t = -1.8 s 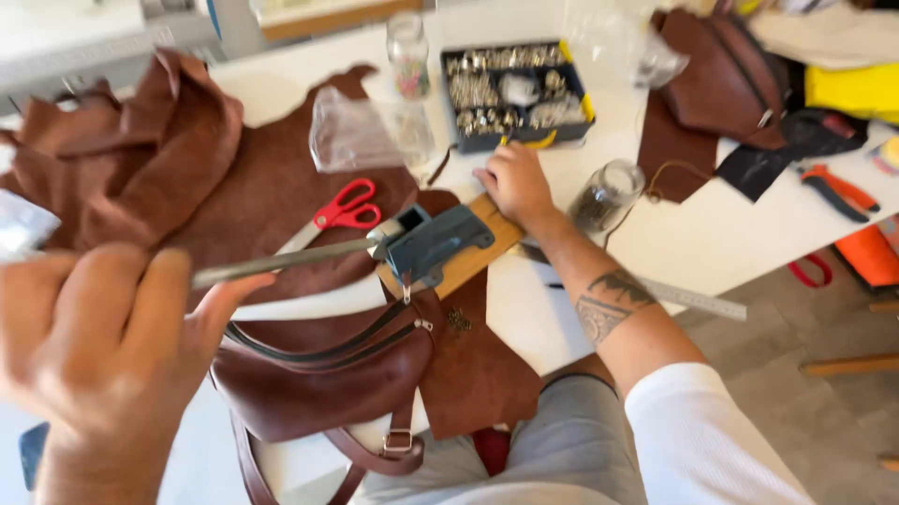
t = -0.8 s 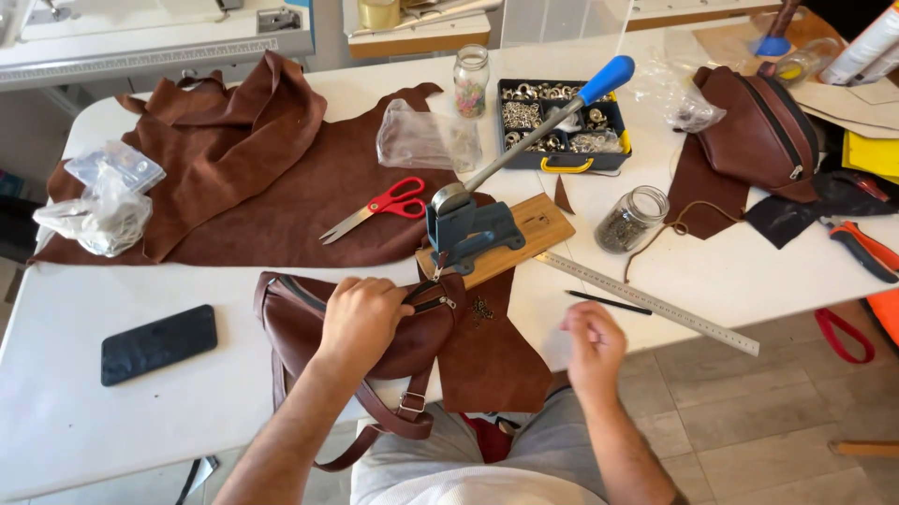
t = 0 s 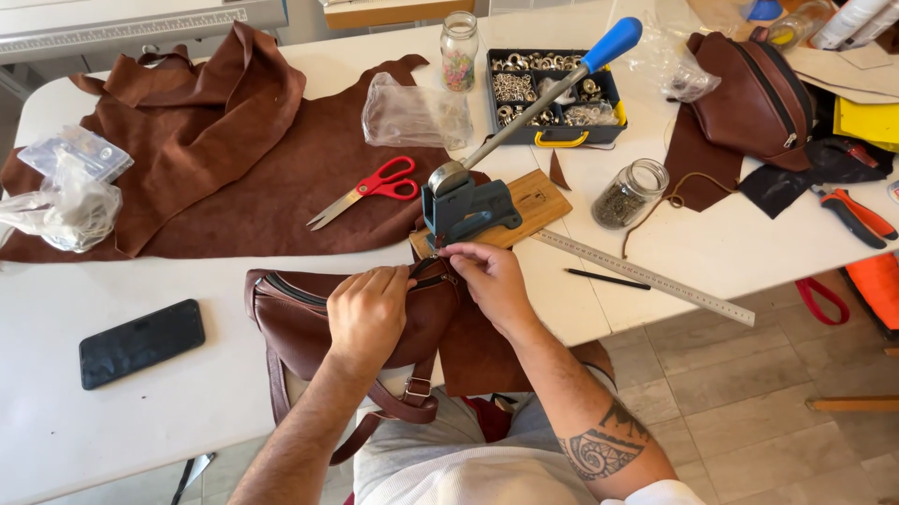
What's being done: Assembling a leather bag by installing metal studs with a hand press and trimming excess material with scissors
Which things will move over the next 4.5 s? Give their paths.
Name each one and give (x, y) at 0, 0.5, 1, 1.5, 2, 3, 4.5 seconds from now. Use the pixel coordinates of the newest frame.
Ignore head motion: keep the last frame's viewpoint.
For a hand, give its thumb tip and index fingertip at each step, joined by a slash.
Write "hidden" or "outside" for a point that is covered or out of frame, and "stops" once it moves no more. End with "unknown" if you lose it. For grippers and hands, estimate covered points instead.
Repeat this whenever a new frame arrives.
brown leather zippered waist bag: (351, 323) (358, 335) (364, 354) (356, 348) (351, 345) (380, 333) (361, 329)
left hand: (412, 273)/(404, 269) (418, 311)/(418, 306) (415, 360)/(419, 352) (415, 335)/(417, 332) (410, 328)/(416, 325) (430, 400)/(432, 397) (482, 339)/(480, 339)
right hand: (454, 258)/(445, 247) (456, 274)/(467, 247) (462, 330)/(447, 337) (492, 306)/(473, 289) (463, 291)/(466, 300) (498, 392)/(495, 393) (502, 432)/(500, 429)

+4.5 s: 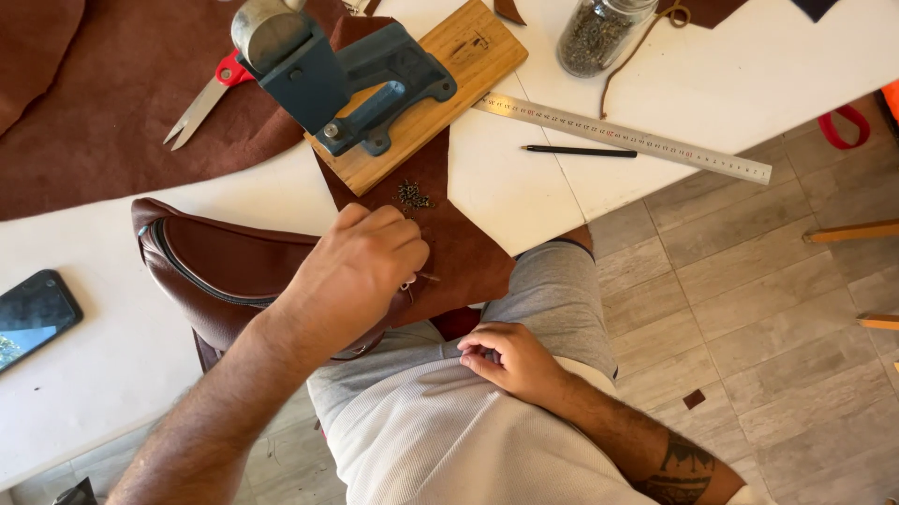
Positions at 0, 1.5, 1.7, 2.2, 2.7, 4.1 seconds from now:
brown leather zippered waist bag: (253, 281) (293, 291) (293, 291) (293, 291) (293, 291) (273, 291)
red-handled scissors: (228, 74) (220, 71) (237, 89) (109, 330) (478, 410) (549, 359)
left hand: (414, 268)/(412, 268) (212, 105)/(210, 75) (227, 115)/(224, 86) (134, 287)/(82, 284) (504, 354)/(486, 364) (420, 250)/(405, 239)
right hand: (463, 356)/(461, 352) (531, 235)/(524, 235) (580, 274)/(572, 269) (560, 326)/(545, 325) (503, 413)/(487, 405) (544, 373)/(520, 326)

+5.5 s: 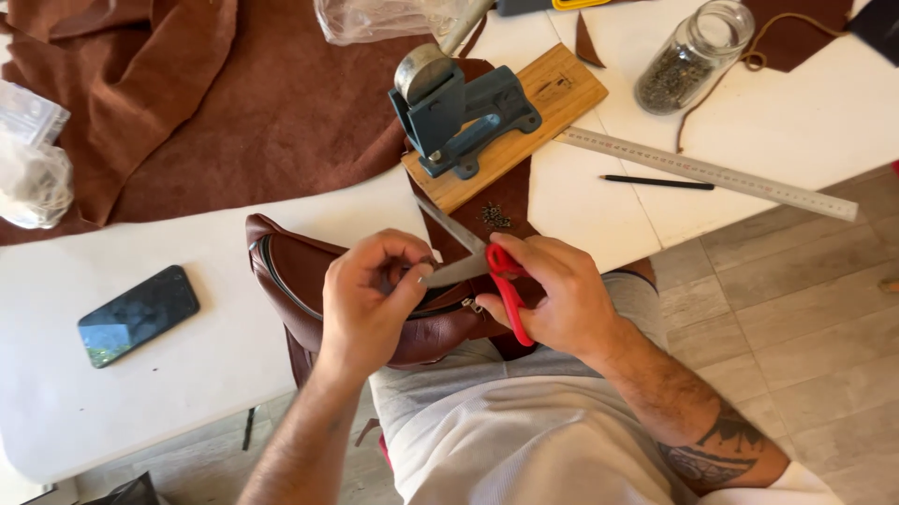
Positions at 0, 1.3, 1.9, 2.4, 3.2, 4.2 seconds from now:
brown leather zippered waist bag: (351, 302) (302, 332) (301, 331) (316, 325) (333, 315) (332, 316)
red-handled scissors: (492, 262) (428, 321) (435, 315) (488, 319) (515, 306) (539, 308)
left hand: (426, 265)/(423, 267) (400, 331)/(389, 335) (389, 328)/(381, 329) (416, 312)/(409, 316) (453, 292)/(434, 273) (483, 306)/(429, 305)
right hand: (478, 292)/(491, 238) (419, 340)/(427, 288) (433, 324)/(438, 296) (471, 349)/(481, 304) (499, 339)/(507, 300) (555, 303)/(556, 282)

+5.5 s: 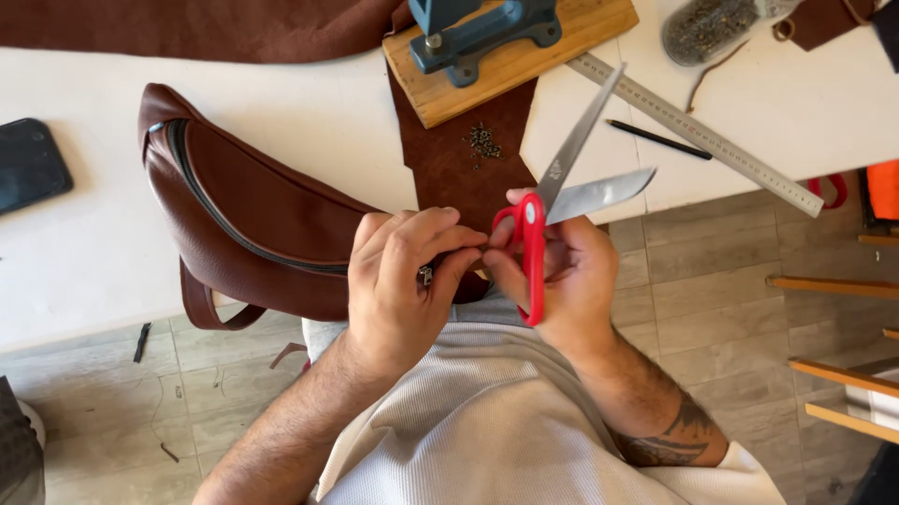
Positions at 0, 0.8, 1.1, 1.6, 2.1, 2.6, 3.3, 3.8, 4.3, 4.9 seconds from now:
red-handled scissors: (537, 210) (537, 267) (513, 289) (506, 285) (506, 287) (507, 291) (511, 297) (511, 306) (507, 309) (506, 296)
left hand: (475, 238)/(452, 217) (478, 241)/(463, 266) (487, 245)/(461, 267) (485, 242)/(462, 262) (482, 245)/(453, 264) stops
right hand: (483, 256)/(509, 200) (508, 304)/(514, 266) (496, 335)/(498, 300) (491, 328)/(499, 307) (491, 324)/(491, 299) (493, 325)/(495, 300) (497, 330)/(502, 305) (500, 331)/(505, 319) (495, 344)/(499, 332) (492, 327)/(495, 300)

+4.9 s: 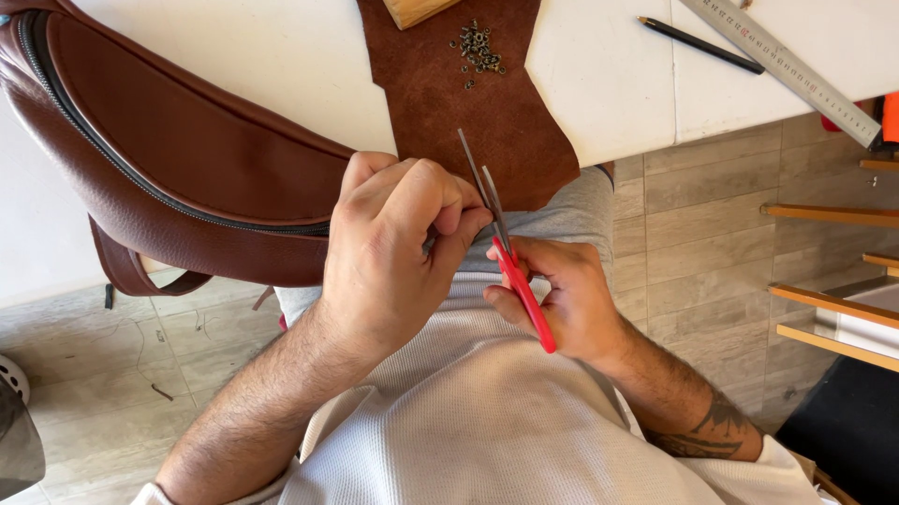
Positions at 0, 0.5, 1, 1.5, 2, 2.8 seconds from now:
brown leather zippered waist bag: (187, 159) (186, 158) (192, 162) (233, 172) (258, 176) (242, 172)
red-handled scissors: (504, 252) (508, 265) (555, 254) (565, 257) (561, 275) (520, 212)
left hand: (473, 205)/(435, 229) (468, 199)/(423, 226) (467, 186)/(482, 209) (476, 287)/(471, 270) (481, 210)/(483, 208) (453, 251)/(455, 250)
right hand: (487, 289)/(491, 258) (487, 299)/(495, 279) (527, 290)/(525, 272) (532, 292)/(536, 264) (540, 302)/(542, 271) (469, 282)/(469, 225)

